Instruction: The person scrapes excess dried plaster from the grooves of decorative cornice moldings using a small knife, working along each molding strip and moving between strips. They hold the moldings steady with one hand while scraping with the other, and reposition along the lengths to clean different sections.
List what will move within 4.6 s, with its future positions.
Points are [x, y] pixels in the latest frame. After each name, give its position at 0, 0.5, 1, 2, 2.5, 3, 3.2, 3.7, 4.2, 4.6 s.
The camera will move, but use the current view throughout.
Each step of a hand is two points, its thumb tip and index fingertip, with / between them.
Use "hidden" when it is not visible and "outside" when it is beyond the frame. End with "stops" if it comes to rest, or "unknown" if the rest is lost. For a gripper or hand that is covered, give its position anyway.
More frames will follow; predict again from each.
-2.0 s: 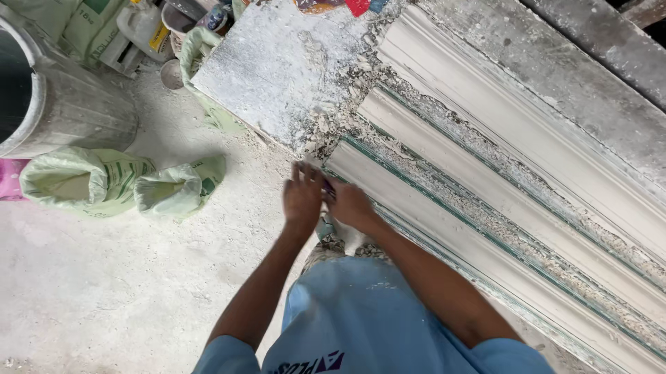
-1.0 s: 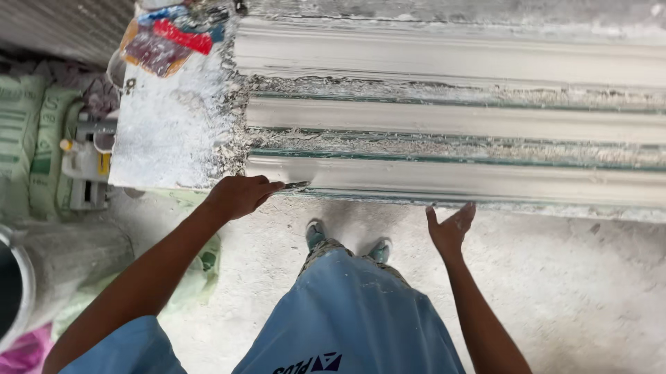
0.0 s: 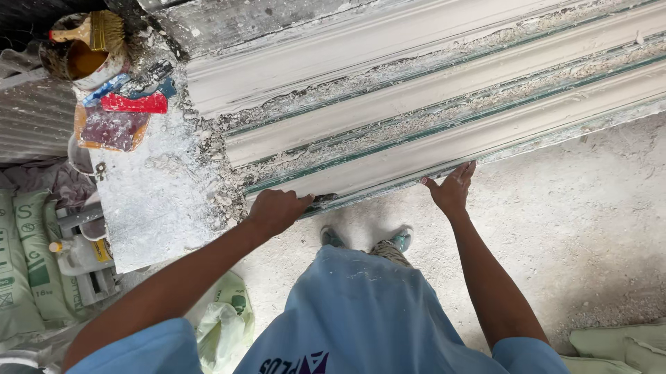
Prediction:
small scraper knife with purple handle: [319, 199] [340, 193] [350, 188] [381, 174] [384, 173] [395, 173] [357, 186] [377, 176] [397, 171] [405, 169]
left hand: [297, 209]/[311, 199] [321, 206]/[336, 193] [326, 201]/[342, 188] [364, 185]/[377, 170] [363, 184]/[375, 172] [372, 185]/[386, 174] [335, 200]/[348, 188] [351, 186]/[367, 175] [375, 183]/[391, 170] [389, 170]/[393, 169]
right hand: [417, 176]/[473, 157] [413, 177]/[468, 156] [404, 183]/[435, 142] [415, 171]/[473, 141] [412, 169]/[469, 140] [411, 174]/[465, 147] [430, 170]/[482, 147] [443, 165]/[494, 140] [439, 163]/[489, 139] [436, 167]/[488, 144]

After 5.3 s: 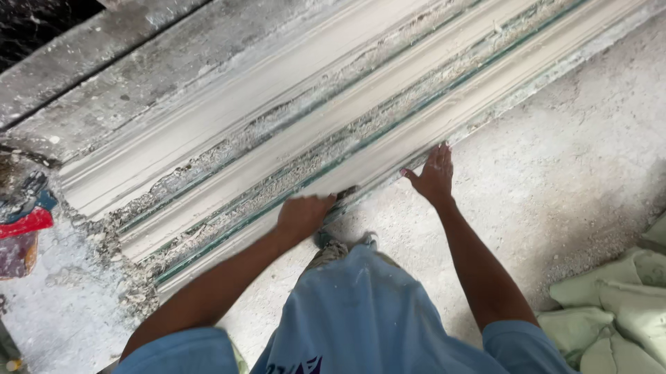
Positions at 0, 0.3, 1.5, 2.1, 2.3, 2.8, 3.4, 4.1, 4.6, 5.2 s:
small scraper knife with purple handle: [341, 194] [343, 194] [348, 190] [350, 185] [354, 189] [353, 194] [348, 207] [361, 202] [357, 200] [354, 187]
left hand: [324, 211]/[333, 198] [326, 209]/[334, 194] [330, 201]/[336, 190] [337, 195]/[341, 188] [334, 202]/[343, 190] [327, 219]/[338, 196] [337, 222]/[345, 204] [343, 228]/[348, 204] [330, 229]/[342, 204] [345, 203]/[346, 189]
right hand: [395, 166]/[437, 137] [396, 167]/[438, 137] [386, 175]/[425, 148] [384, 172]/[425, 144] [385, 173]/[425, 145] [385, 173]/[426, 144] [388, 171]/[427, 143] [384, 175]/[424, 147] [388, 177]/[425, 150] [413, 161]/[439, 139]

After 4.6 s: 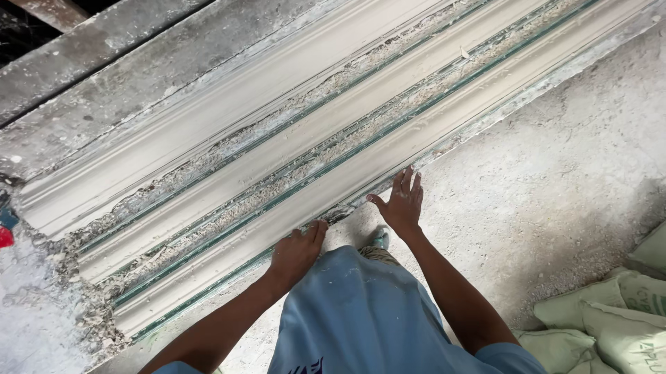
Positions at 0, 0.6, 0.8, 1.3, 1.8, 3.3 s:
small scraper knife with purple handle: [331, 219] [328, 207] [327, 206] [335, 200] [327, 200] [334, 188]
left hand: [304, 248]/[316, 223] [318, 222]/[320, 208] [314, 224]/[321, 208] [314, 220]/[322, 206] [315, 214]/[324, 200] [319, 206]/[324, 196]
right hand: [365, 195]/[403, 168] [390, 180]/[418, 158] [395, 168]/[437, 144] [390, 169]/[431, 144] [391, 170]/[430, 146] [410, 157]/[436, 138]

